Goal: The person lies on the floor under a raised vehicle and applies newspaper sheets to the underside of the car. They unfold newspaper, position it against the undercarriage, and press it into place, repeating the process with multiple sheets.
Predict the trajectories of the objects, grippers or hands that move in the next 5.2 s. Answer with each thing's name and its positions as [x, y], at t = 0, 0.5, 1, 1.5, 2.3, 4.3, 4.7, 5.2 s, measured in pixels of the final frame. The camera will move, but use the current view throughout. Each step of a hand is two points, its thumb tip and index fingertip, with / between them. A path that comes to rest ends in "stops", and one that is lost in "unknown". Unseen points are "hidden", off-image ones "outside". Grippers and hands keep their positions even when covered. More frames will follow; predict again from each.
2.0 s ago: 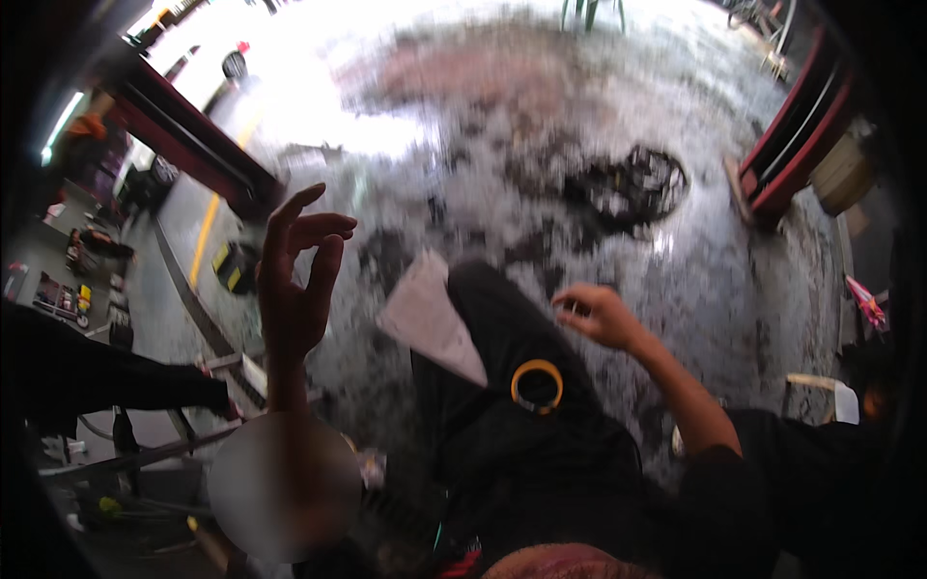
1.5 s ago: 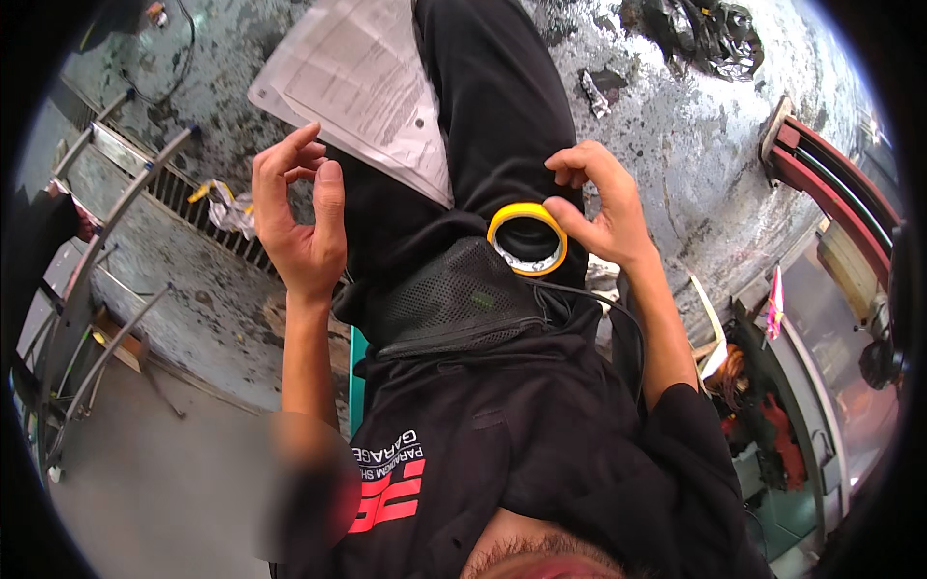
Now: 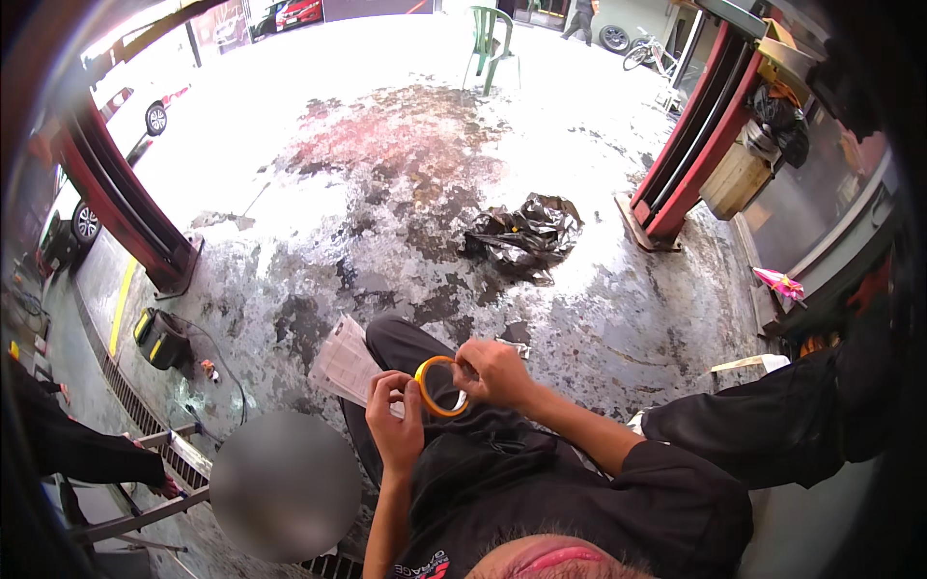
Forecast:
yellow tape roll: [443, 385] [425, 379] [433, 392] [427, 381] [859, 128] hidden hidden hidden
left hand: [415, 385]/[410, 382] [387, 369]/[388, 365] [414, 382]/[412, 377] [400, 383]/[399, 376] unknown
right hand: [453, 368]/[461, 360] [426, 396]/[418, 345] [440, 402]/[418, 366] [427, 376]/[416, 357] [671, 58]/outside unknown

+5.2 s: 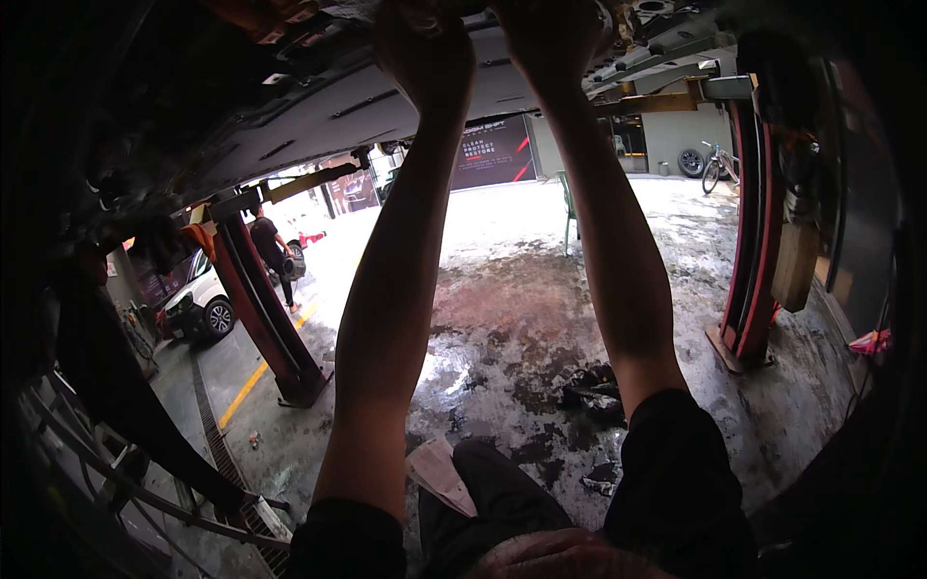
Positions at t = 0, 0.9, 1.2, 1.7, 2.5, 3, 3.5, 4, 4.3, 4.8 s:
yellow tape roll: hidden outside outside [534, 138] [442, 257] [559, 49] hidden hidden hidden hidden
strip of yellow tape: hidden hidden hidden hidden hidden [399, 118] [395, 43] [371, 57] [405, 33] hidden
left hand: [444, 5]/[427, 14] [403, 16]/[394, 12] [388, 8]/outside [390, 60]/[323, 23] [413, 259]/[407, 253] [386, 126]/[373, 94] [411, 56]/[379, 31] [386, 51]/[370, 46] [395, 33]/[388, 30] [400, 22]/[391, 22]
right hand: outside outside outside [514, 141]/[506, 72] [445, 282]/[442, 219] [485, 80]/[538, 5] [395, 2]/outside [449, 11]/[421, 9] [449, 7]/[417, 6] [435, 11]/[402, 5]

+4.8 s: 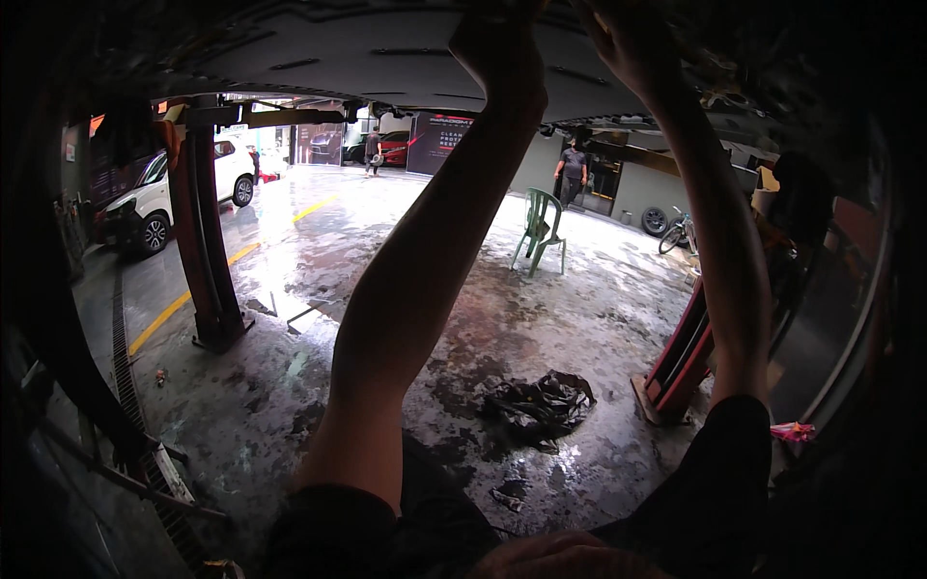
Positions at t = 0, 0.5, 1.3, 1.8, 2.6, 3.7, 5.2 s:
yellow tape roll: hidden hidden hidden hidden [628, 28] [597, 94] [443, 382]
left hand: outside outside outside [530, 20]/outside [512, 43]/outside [549, 88]/[542, 43] [314, 397]/[313, 399]
right hand: [580, 3]/outside outside outside [571, 4]/outside [592, 56]/[553, 17] [569, 100]/[581, 34] [442, 402]/[441, 393]

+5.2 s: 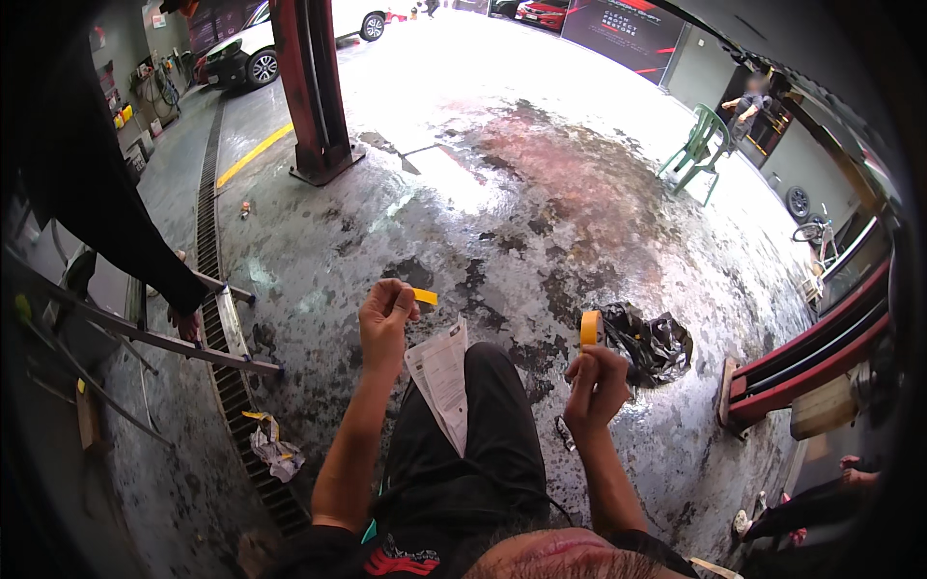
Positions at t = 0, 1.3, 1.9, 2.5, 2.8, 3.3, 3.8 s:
yellow tape roll: [589, 333] [788, 334] hidden hidden hidden hidden hidden
strip of yellow tape: [423, 295] [735, 130] hidden hidden hidden hidden hidden
left hand: [412, 290]/[410, 292] [731, 212]/[714, 102] unknown
right hand: [577, 357]/[581, 347] [760, 356]/[760, 338] unknown

